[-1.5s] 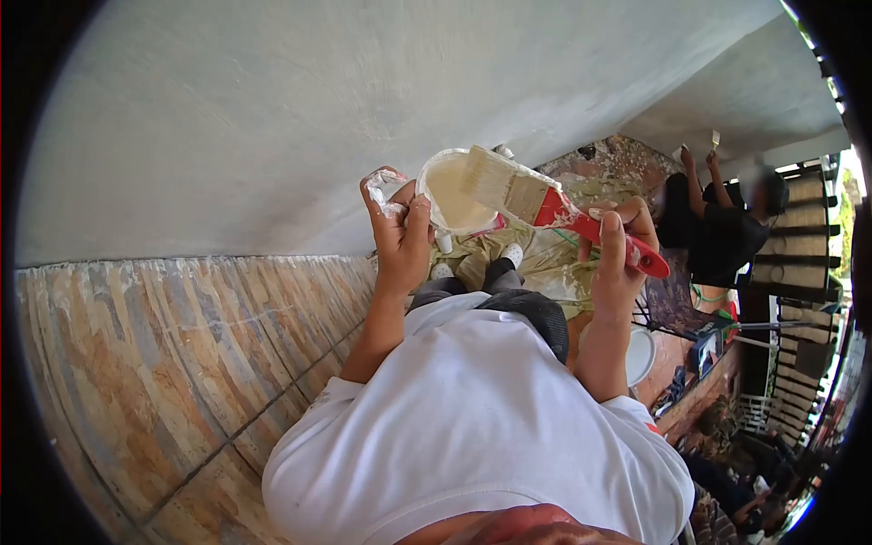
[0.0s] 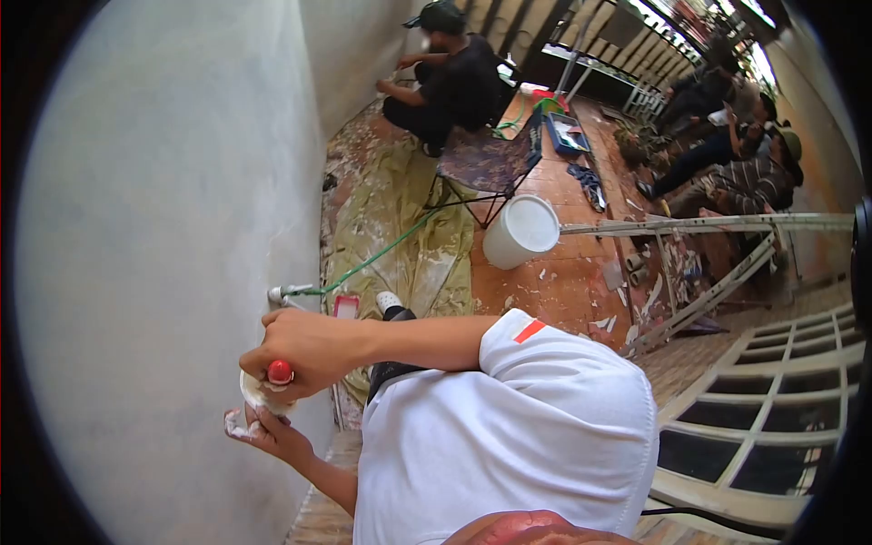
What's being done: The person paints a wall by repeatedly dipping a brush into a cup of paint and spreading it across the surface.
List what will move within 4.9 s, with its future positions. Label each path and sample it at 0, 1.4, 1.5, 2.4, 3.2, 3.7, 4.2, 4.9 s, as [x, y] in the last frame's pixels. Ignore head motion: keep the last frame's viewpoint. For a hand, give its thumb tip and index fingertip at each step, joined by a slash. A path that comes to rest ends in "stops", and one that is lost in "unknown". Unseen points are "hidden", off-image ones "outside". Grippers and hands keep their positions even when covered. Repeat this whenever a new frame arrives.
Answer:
red-handled paintbrush: [279, 373] [262, 372] [258, 388] [249, 276] [243, 315] [108, 286] [133, 257] [267, 216]
white paint cup: [259, 391] [250, 393] [252, 395] [245, 408] [246, 433] [248, 435] [255, 426] [258, 354]
left hand: [257, 406]/[237, 403] [247, 419]/[228, 426] [249, 420]/[230, 427] [243, 435]/[227, 441] [246, 459]/[233, 464] [251, 462]/[235, 467] [250, 454]/[237, 452] [246, 378]/[231, 377]
right hand: [276, 389]/[281, 374] [262, 359]/[269, 348] [260, 376]/[262, 362] [270, 250]/[279, 261] [255, 294]/[267, 300] [136, 262]/[158, 277] [154, 229]/[171, 248] [282, 194]/[290, 209]

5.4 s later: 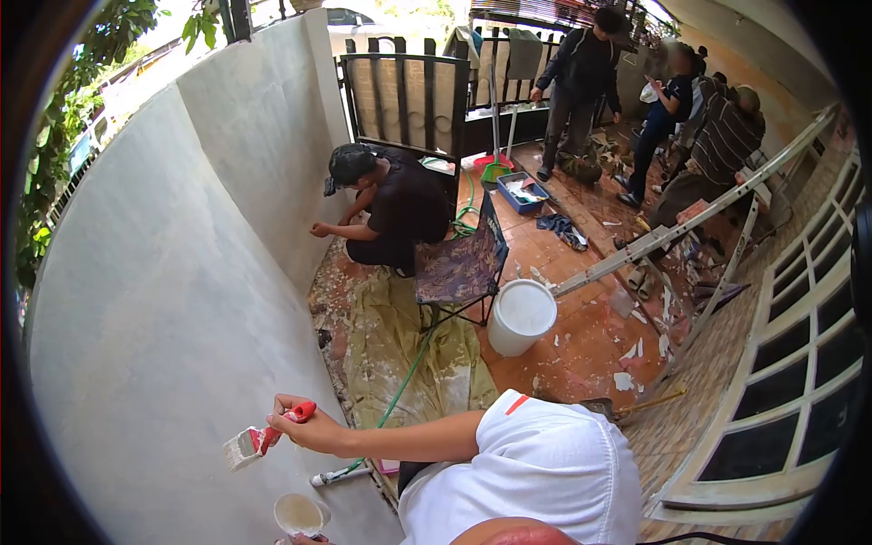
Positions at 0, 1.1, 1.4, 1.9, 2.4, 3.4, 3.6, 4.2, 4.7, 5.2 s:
red-handled paintbrush: [266, 436] outside [311, 526] [252, 510] [198, 513] [328, 505] [307, 511] [337, 520] stops
white paint cup: [300, 515] outside outside outside outside outside outside outside outside [331, 536]
left hand: [290, 526]/[276, 527] outside outside outside outside outside outside outside outside outside
right hand: [266, 417]/[282, 426] [221, 536]/[237, 538] [302, 511]/[313, 516] [265, 502]/[276, 505] [220, 507]/[231, 510] [321, 503]/[332, 505] [307, 500]/[317, 504] [343, 502]/[354, 502] [339, 496]/[351, 494] [354, 515]/[346, 513]

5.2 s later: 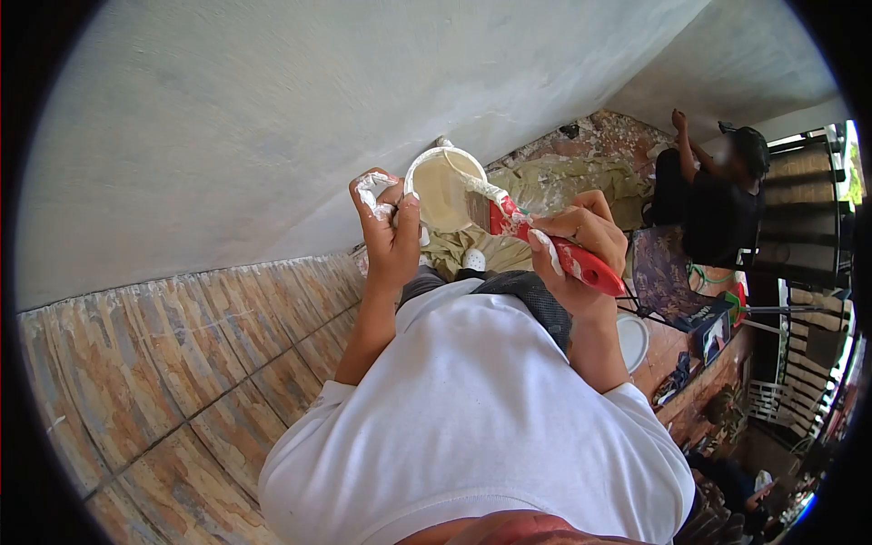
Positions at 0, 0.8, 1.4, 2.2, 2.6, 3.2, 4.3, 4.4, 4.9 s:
red-handled paintbrush: [515, 219] [543, 203] [537, 204] [522, 208] [539, 201] [545, 193] [567, 237] [582, 245] [507, 225]
white paint cup: [444, 188] [471, 190] [472, 180] [480, 195] [476, 196] [479, 200] [466, 208] [470, 206] [419, 206]
left hand: [410, 198]/[390, 181] [439, 194]/[399, 145] [444, 187]/[396, 142] [453, 199]/[406, 151] [446, 201]/[402, 153] [448, 204]/[410, 154] [442, 208]/[439, 182] [440, 204]/[439, 180] [382, 203]/[368, 165]
right hand: [532, 236]/[545, 229] [577, 212]/[591, 219] [555, 229]/[570, 218] [535, 218]/[543, 207] [555, 192]/[563, 198] [584, 173]/[579, 196] [590, 210]/[584, 235] [607, 223]/[596, 243] [563, 225]/[541, 231]

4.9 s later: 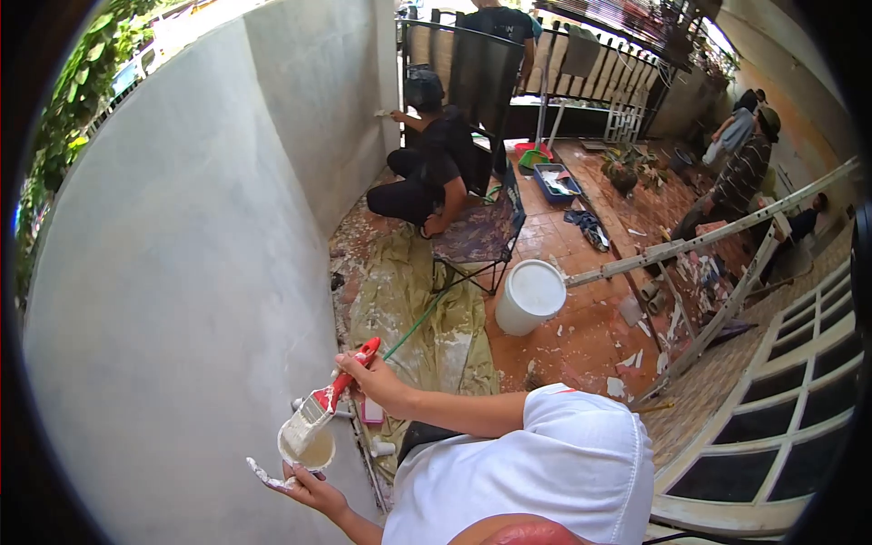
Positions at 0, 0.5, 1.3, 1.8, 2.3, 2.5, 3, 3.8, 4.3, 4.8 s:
red-handled paintbrush: [327, 396] [191, 428] [103, 490] [240, 456] [243, 457] [271, 464] [237, 482] [266, 459] [153, 463] [286, 450]
white paint cup: [308, 446] [288, 513] outside outside outside outside [298, 544] outside [300, 542] [306, 540]
left hand: [295, 468]/[266, 463] [286, 533]/[257, 539] outside outside outside outside outside outside outside outside
right hand: [338, 358]/[341, 373] [210, 403]/[202, 414] [114, 486]/[112, 489] [241, 439]/[241, 449] [254, 446]/[251, 454] [272, 452]/[270, 462] [246, 471]/[243, 479] [262, 443]/[261, 453] [172, 444]/[168, 462] [293, 438]/[289, 450]

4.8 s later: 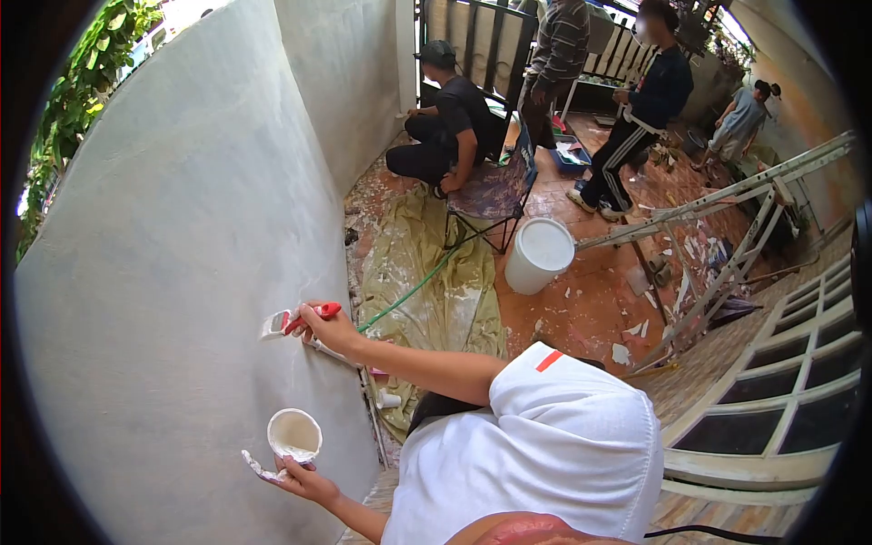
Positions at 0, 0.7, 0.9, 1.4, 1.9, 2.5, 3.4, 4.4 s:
red-handled paintbrush: [293, 322] [296, 360] [310, 381] [334, 356] [358, 255] [354, 225] [305, 277] [326, 237]
white paint cup: [294, 436] [292, 430] [292, 431] [301, 387] [324, 312] [332, 290] [293, 319] [306, 290]
left hand: [282, 459]/[279, 447] [282, 456]/[266, 452] [283, 449]/[275, 442] [287, 407]/[280, 398] [313, 326]/[285, 320] [318, 303]/[290, 305] [280, 338]/[241, 348] [294, 310]/[252, 319]
right hand: [302, 307]/[296, 323] [308, 336]/[302, 350] [318, 362]/[320, 371] [333, 358]/[340, 355] [355, 252]/[363, 261] [346, 215]/[355, 230] [304, 256]/[311, 268] [339, 228]/[339, 226]

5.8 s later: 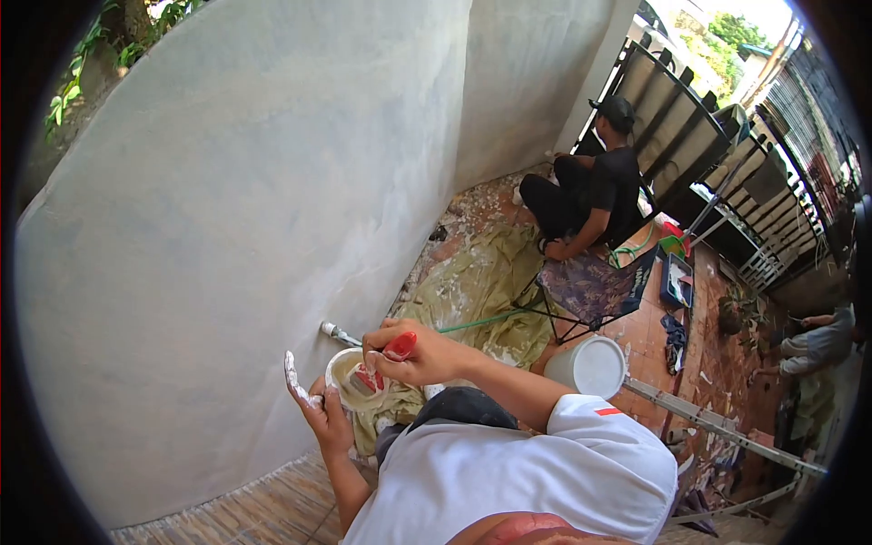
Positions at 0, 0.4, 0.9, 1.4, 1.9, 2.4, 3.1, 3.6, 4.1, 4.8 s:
red-handled paintbrush: [377, 367] [349, 366] [297, 378] [313, 305] [398, 137] outside [401, 62] [398, 138] [379, 18] [402, 31]
white paint cup: [354, 379] [318, 382] [268, 403] [257, 409] [269, 370] [292, 314] [295, 290] [304, 289] stops
left hand: [331, 389]/[290, 364] [297, 396]/[258, 374] [251, 417]/[219, 396] [242, 423]/[213, 405] [257, 389]/[245, 381] [277, 335]/[239, 336] [279, 310]/[242, 311] [287, 309]/[250, 306] [288, 312]/[250, 308] [287, 307]/[251, 301]
right hand: [374, 359]/[384, 363] [358, 343]/[359, 357] [323, 347]/[316, 361] [348, 288]/[339, 295] [432, 133]/[419, 134] [437, 11]/[417, 9] [425, 58]/[413, 63] [418, 126]/[410, 131] [408, 23]/[393, 24] [424, 39]/[410, 40]

